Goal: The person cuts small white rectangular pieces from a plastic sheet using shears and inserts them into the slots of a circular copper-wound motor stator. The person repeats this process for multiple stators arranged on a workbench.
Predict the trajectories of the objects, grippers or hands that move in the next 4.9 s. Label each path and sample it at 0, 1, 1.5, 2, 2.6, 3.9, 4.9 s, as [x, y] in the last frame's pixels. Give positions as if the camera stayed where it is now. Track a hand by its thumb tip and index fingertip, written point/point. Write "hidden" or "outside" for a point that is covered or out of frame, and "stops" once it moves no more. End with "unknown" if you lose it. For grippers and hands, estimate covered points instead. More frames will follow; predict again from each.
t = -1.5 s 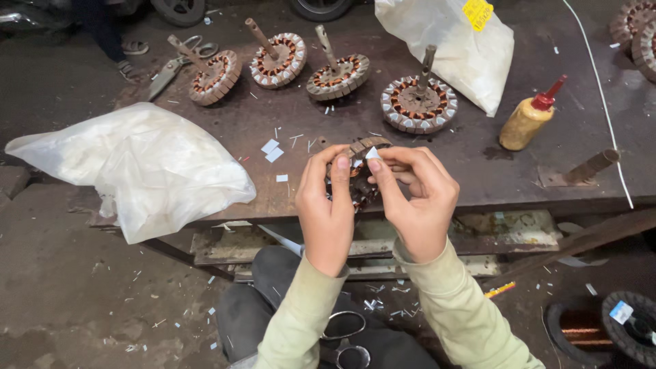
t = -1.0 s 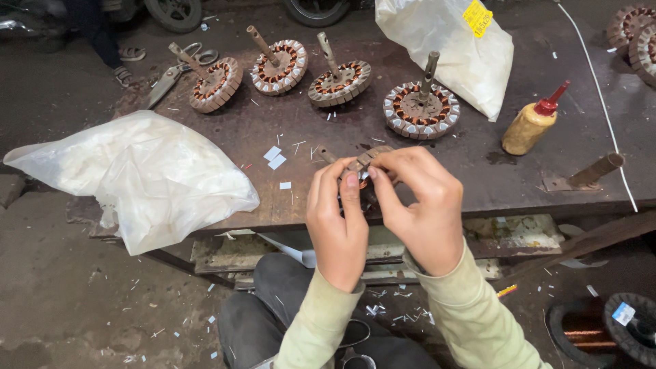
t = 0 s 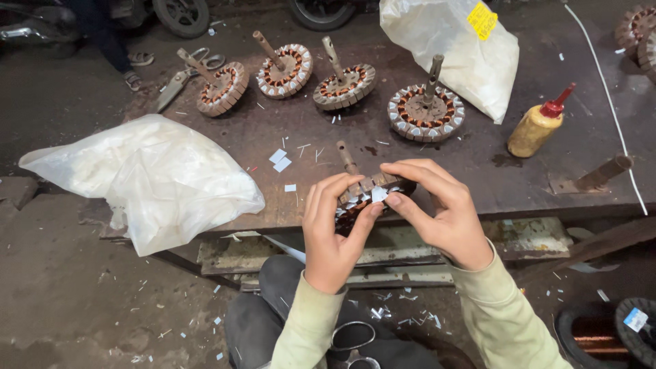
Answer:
copper-wound motor stator: [371, 199] [356, 196] [351, 191] [358, 169] [376, 159] [386, 204] [386, 204]
large metal shears: [330, 354] [330, 354] [330, 354] [330, 354] [330, 354] [354, 337] [332, 323]
small white plastic piece: [378, 194] [379, 212] [384, 210] hidden hidden hidden hidden
small white plastic piece: [282, 164] [282, 164] [282, 164] [282, 164] [319, 210] [192, 360] [280, 302]
left hand: [378, 206]/[357, 179] [375, 232]/[362, 208] [377, 229]/[368, 204] [336, 147]/[326, 131] [320, 222]/[316, 214] outside/[179, 367] [292, 330]/[278, 309]
right hand: [390, 199]/[386, 168] [384, 227]/[392, 208] [387, 226]/[398, 209] [385, 142]/[384, 128] [399, 181]/[411, 150] [353, 368]/[364, 347] [347, 357]/[364, 346]

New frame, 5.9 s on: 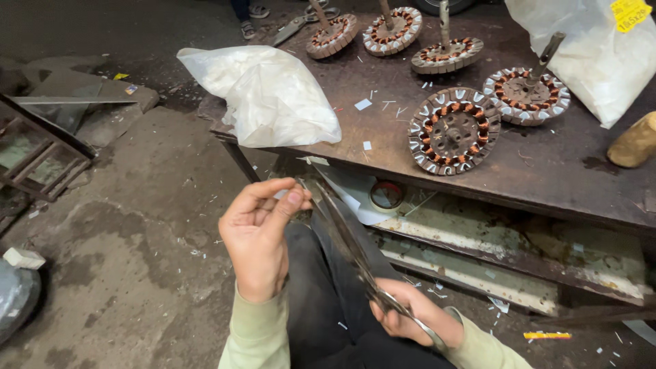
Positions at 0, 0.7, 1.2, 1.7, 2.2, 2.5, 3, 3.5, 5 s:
large metal shears: [367, 279] [361, 276] [361, 280] [366, 285] [366, 283] [334, 263] [343, 283] stops
small white plastic piece: [297, 189] [297, 193] [304, 198] [315, 206] [311, 207] [325, 211] [344, 217] [369, 215] [479, 114]
left hand: [294, 195]/[289, 181] [293, 197]/[290, 171] [301, 203]/[294, 178] [315, 211]/[303, 185] [311, 212]/[298, 189] [236, 204]/[230, 193] [336, 224]/[334, 211] [362, 220]/[363, 213] [458, 94]/[463, 93]
right hand: [378, 320]/[378, 316] [395, 309]/[372, 297] [372, 319]/[377, 319] [377, 316]/[374, 318] [367, 334]/[383, 327] [349, 298]/[374, 280] [355, 248]/[353, 232] [379, 222]/[376, 209] [476, 124]/[483, 120]

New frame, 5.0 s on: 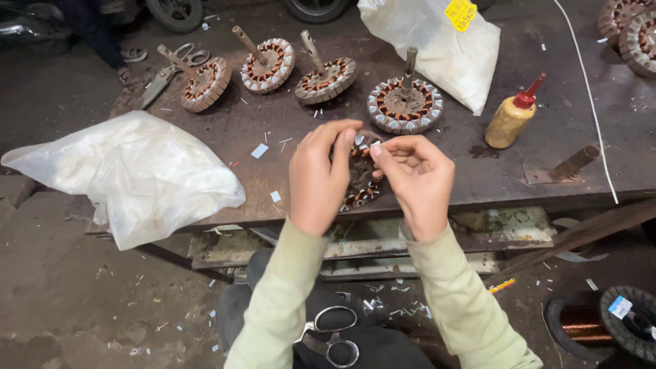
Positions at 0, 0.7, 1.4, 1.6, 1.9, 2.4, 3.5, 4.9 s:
copper-wound motor stator: [361, 174] [353, 181] [347, 187] [341, 186] [342, 188] [342, 187] [383, 145] [345, 167]
large metal shears: [308, 330] [308, 330] [308, 330] [308, 330] [308, 330] [308, 330] hidden [292, 332]
small white plastic piece: [375, 146] [360, 161] [359, 177] [356, 187] [355, 188] [360, 190] hidden hidden
small white plastic piece: [259, 151] [259, 151] [259, 151] [259, 151] [259, 151] [259, 151] [259, 151] [289, 220]
left hand: [349, 131]/[355, 126] [336, 163]/[340, 151] [354, 181]/[337, 160] [347, 193]/[336, 170] [346, 203]/[338, 180] [351, 211]/[343, 186] [329, 139]/[327, 132] [280, 227]/[281, 217]
right hand: [377, 151]/[382, 145] [371, 160]/[377, 160] [366, 180]/[371, 161] [364, 188]/[371, 169] [362, 200]/[370, 180] [362, 203]/[372, 187] [398, 111]/[388, 107] [342, 356]/[327, 335]

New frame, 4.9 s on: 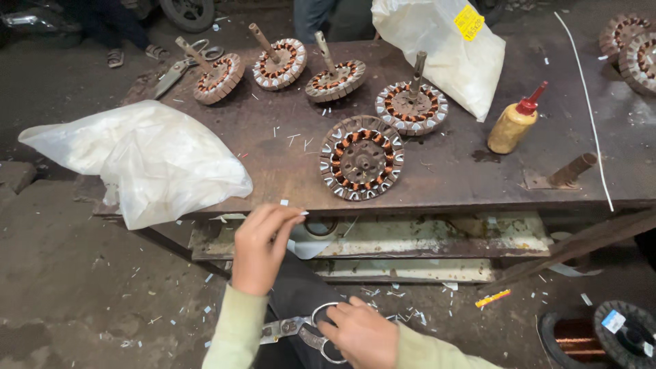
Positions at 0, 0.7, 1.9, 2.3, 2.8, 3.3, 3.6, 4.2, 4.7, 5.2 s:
large metal shears: [295, 326] [315, 321] [287, 314] [292, 309] [292, 317] [306, 311] [306, 335] [290, 338] [297, 338] [296, 321]
small white plastic piece: [303, 213] [155, 315] [260, 293] [265, 295] [246, 308] [227, 293] [192, 284] [212, 275] [211, 273] [185, 271]
left hand: [296, 219]/[298, 208] [159, 329]/[133, 321] [238, 322]/[230, 304] [255, 316]/[243, 305] [251, 322]/[237, 306] [235, 307]/[225, 292] [194, 302]/[189, 288] [201, 300]/[197, 274] [199, 295]/[192, 271] [168, 296]/[161, 277]
right hand: [344, 351]/[330, 330] outside/[346, 353] [293, 354]/[299, 318] [296, 348]/[311, 330] [296, 361]/[326, 335] [314, 365]/[319, 341] outside/[319, 363] outside outside [321, 347]/[332, 318]

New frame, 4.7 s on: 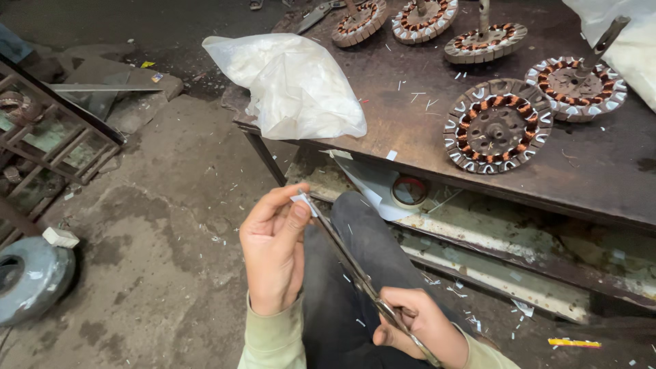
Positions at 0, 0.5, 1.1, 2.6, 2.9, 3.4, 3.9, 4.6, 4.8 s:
copper-wound motor stator: [497, 127] [497, 127] [497, 127] [497, 127] [505, 131] [529, 131] [531, 146] [511, 145] [512, 146]
large metal shears: [364, 284] [362, 273] [383, 282] stops
small white plastic piece: [303, 202] [279, 192] [399, 209] [524, 115] [525, 95] [528, 130] [529, 135] [515, 142] [513, 148]
left hand: [303, 207]/[301, 185] [276, 200]/[273, 184] [390, 219]/[389, 206] [457, 87]/[454, 76] [490, 88]/[498, 92] [521, 119]/[524, 112] [520, 124]/[527, 118] [503, 149]/[501, 122] [505, 154]/[504, 127]
right hand: [372, 335]/[394, 330] [378, 305]/[396, 284] [415, 217]/[408, 204] [522, 120]/[533, 113] [521, 100]/[534, 92] [541, 131]/[551, 122] [534, 134]/[554, 127] [517, 147]/[534, 119] [515, 154]/[535, 127]

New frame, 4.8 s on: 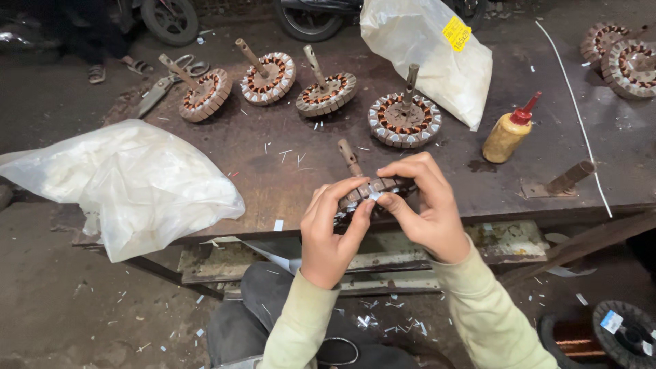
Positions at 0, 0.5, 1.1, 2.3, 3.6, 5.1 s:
copper-wound motor stator: [371, 197] [380, 207] [383, 213] [344, 170] [339, 171] [332, 174]
small white plastic piece: [374, 195] [385, 199] [390, 207] hidden hidden hidden
left hand: [370, 202]/[359, 181] [382, 222]/[368, 199] [385, 228]/[376, 204] [331, 168]/[311, 150] [307, 155]/[304, 150] [315, 186]/[304, 169]
right hand: [378, 197]/[384, 172] [398, 211]/[397, 193] [397, 214]/[403, 205] [363, 177]/[374, 136] [358, 183]/[370, 138] [362, 178]/[364, 148]

